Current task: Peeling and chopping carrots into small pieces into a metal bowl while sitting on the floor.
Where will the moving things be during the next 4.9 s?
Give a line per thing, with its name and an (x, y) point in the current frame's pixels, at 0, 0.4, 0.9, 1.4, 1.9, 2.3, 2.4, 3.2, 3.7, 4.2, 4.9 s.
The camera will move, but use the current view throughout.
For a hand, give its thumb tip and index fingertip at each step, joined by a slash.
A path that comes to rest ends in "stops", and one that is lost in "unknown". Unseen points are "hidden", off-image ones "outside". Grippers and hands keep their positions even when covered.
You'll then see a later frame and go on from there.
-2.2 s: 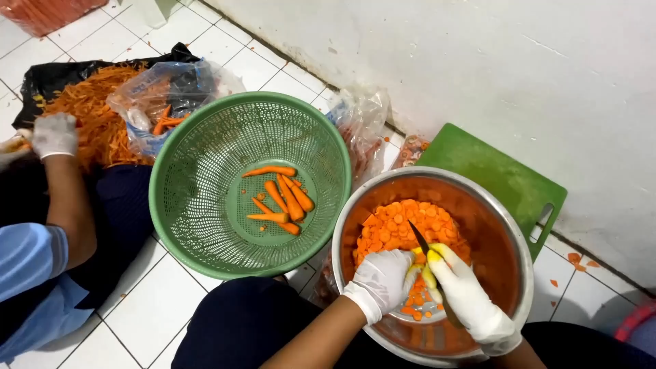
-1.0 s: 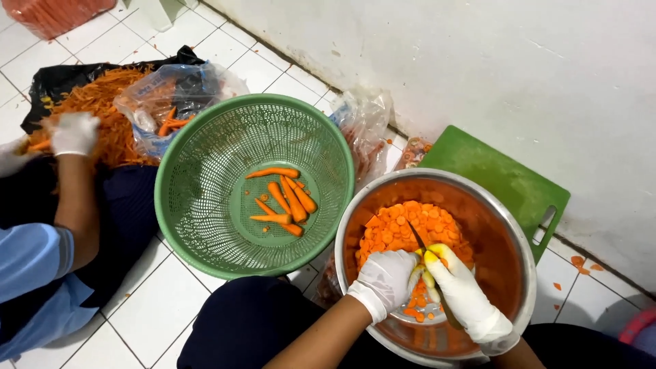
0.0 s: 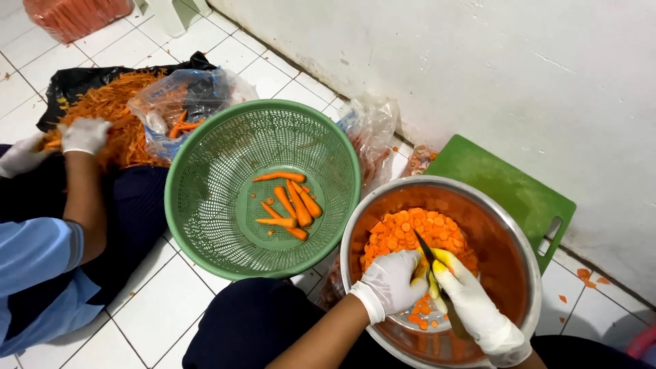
dark-bladed knife with wooden handle: (436, 273) (444, 275) (435, 271) (426, 256) (417, 276) (427, 284) (430, 286) (445, 297) (438, 284) (430, 272) (484, 263)
thick peeled carrot: (278, 222) (278, 222) (278, 222) (278, 222) (278, 222) (278, 222) (278, 222) (278, 222) (278, 219) (283, 168) (421, 291)
short carrot stub: (421, 269) (418, 262) (423, 267) (417, 267) (404, 270) hidden hidden hidden hidden hidden hidden
left hand: (419, 279)/(416, 278) (406, 266)/(432, 266) (421, 275)/(423, 264) (420, 272)/(421, 262) (394, 273)/(402, 263) (376, 273)/(388, 259) (366, 261)/(381, 253) (275, 209)/(267, 210) (295, 224)/(290, 224) (289, 183)/(285, 178) (409, 297)/(408, 268)
right hand: (439, 269)/(426, 255) (452, 271)/(427, 256) (437, 275)/(427, 260) (435, 270)/(423, 263) (425, 289)/(413, 274) (412, 305)/(401, 270) (423, 293)/(417, 257) (477, 309)/(469, 307) unknown

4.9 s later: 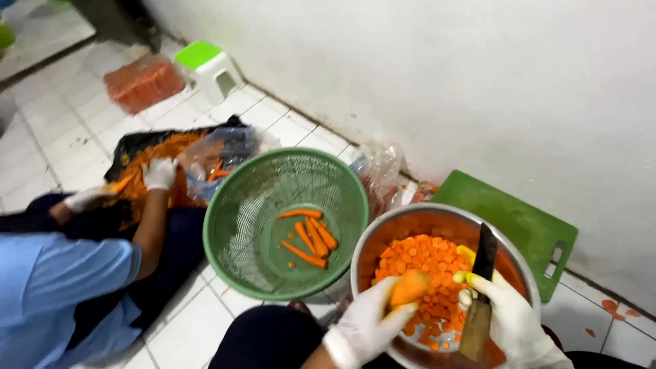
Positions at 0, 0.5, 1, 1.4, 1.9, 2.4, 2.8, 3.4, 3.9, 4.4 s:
dark-bladed knife with wooden handle: (480, 289) (445, 294) (436, 279) (428, 266) (416, 248) (468, 274) (476, 308) (448, 316) (439, 335) (435, 326)
thick peeled carrot: (407, 289) (421, 293) (408, 291) (353, 241) (360, 246) (385, 256) (403, 270) (423, 294) (419, 305) (424, 309)
left hand: (405, 308)/(405, 285) (420, 309)/(404, 297) (421, 305)/(404, 298) (381, 246)/(376, 238) (385, 256)/(381, 237) (404, 272)/(394, 256) (419, 290)/(407, 267) (438, 331)/(416, 304) (443, 345)/(419, 310) (452, 346)/(420, 319)
right hand: (478, 279)/(462, 266) (450, 300)/(432, 274) (433, 276)/(426, 278) (345, 196)/(346, 191) (391, 186)/(387, 211) (478, 263)/(463, 282) (464, 303)/(466, 292) (463, 348)/(455, 336) (442, 366)/(439, 350) (437, 362)/(431, 348)

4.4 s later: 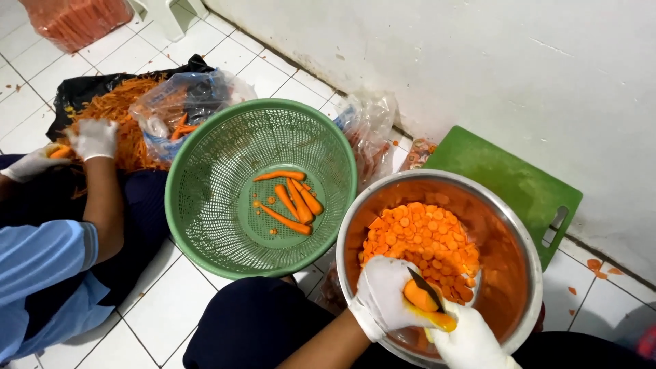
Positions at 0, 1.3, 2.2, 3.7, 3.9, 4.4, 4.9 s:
dark-bladed knife with wooden handle: (428, 292) (418, 272) (483, 269) (457, 270) (458, 273) (453, 259) (458, 264)
thick peeled carrot: (418, 295) (423, 292) (417, 262) (422, 261) stops
left hand: (448, 324)/(414, 296) (428, 311)/(392, 285) (414, 281)/(402, 273) (419, 278)/(399, 270) stops
right hand: (430, 329)/(424, 314) (432, 315)/(422, 309) (473, 274)/(461, 262) (456, 252)/(430, 250) (460, 259)/(437, 257) (458, 260)/(445, 245) (460, 244)/(436, 246)

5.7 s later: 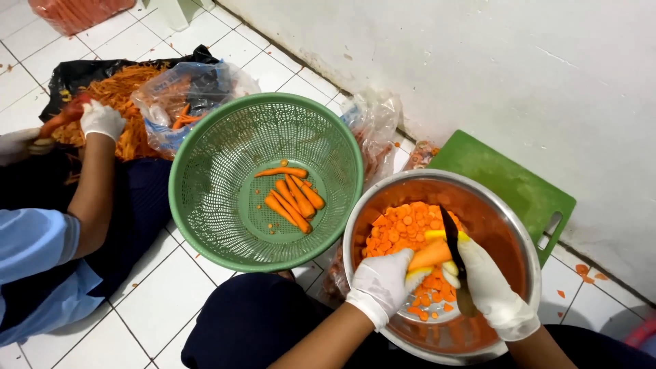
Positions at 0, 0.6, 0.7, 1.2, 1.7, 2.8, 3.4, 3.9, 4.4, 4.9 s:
dark-bladed knife with wooden handle: (456, 256) (449, 252) (445, 251) (450, 259) (443, 250) (443, 256) (446, 253) (417, 248) (416, 263) (416, 263)
thick peeled carrot: (428, 256) (432, 265) (430, 266) (419, 251) (429, 265) (423, 255) (411, 250) (387, 230) (387, 230) (394, 250)
left hand: (424, 272)/(406, 263) (425, 277)/(405, 269) (428, 282)/(408, 273) (417, 267)/(398, 259) (425, 278)/(404, 271) (423, 272)/(402, 265) (414, 263)/(404, 254) (402, 243)/(401, 239) (398, 244)/(397, 242) (401, 262)/(399, 259)
right hand: (460, 233)/(433, 237) (453, 249)/(439, 241) (454, 241)/(438, 249) (456, 248)/(438, 259) (447, 243)/(430, 256) (446, 246)/(430, 254) (447, 245)/(437, 259) (429, 270)/(422, 254) (483, 268)/(478, 258) (476, 158)/(477, 156)

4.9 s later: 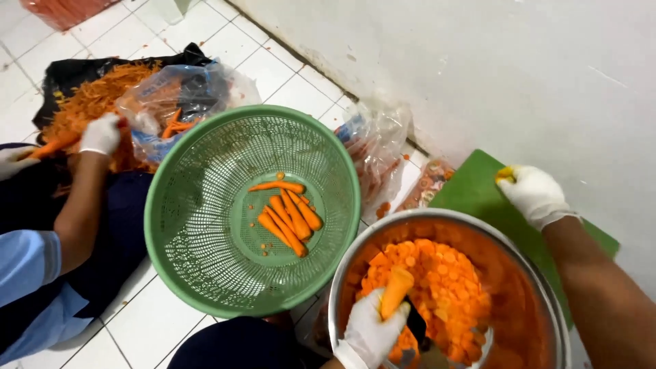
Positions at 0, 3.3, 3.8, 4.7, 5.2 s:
dark-bladed knife with wooden handle: (420, 333) (420, 333) (420, 333) outside outside
thick peeled carrot: (395, 293) hidden (379, 285) (428, 322) (431, 320)
right hand: (501, 184)/(502, 179) (489, 206)/(490, 203) (595, 253)/(595, 252) outside/(451, 320) (514, 341)/(461, 311)

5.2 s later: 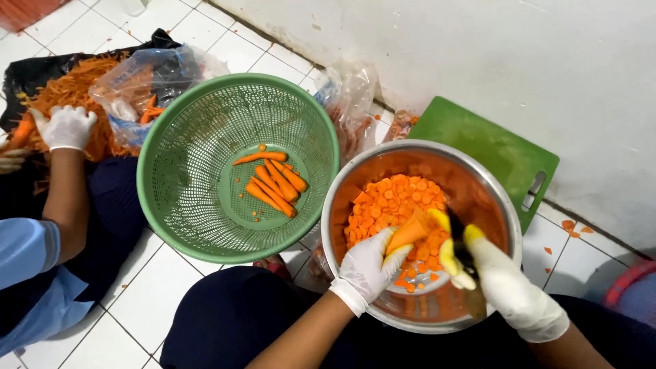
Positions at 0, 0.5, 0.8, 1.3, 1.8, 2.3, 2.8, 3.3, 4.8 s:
dark-bladed knife with wooden handle: (463, 258) (442, 252) (433, 239) (435, 220) (432, 236) (435, 233) (436, 244) (438, 234) (427, 225)
thick peeled carrot: (409, 233) (410, 239) (410, 237) (422, 248) (405, 228) (422, 245) (407, 227) (417, 235) (413, 235)
left hand: (406, 253)/(397, 234) (406, 256)/(395, 238) (406, 256)/(398, 236) (413, 265)/(406, 248) (401, 245)/(387, 235) (416, 261)/(406, 242) (405, 243)/(394, 229) (414, 250)/(402, 240) (412, 247)/(398, 241)
right hand: (474, 225)/(432, 218) (443, 242)/(423, 217) (438, 244)/(423, 221) (441, 224)/(427, 233) (433, 233)/(414, 207) (435, 223)/(425, 225) (433, 231)/(415, 207) (436, 213)/(422, 220) (428, 222)/(416, 223)

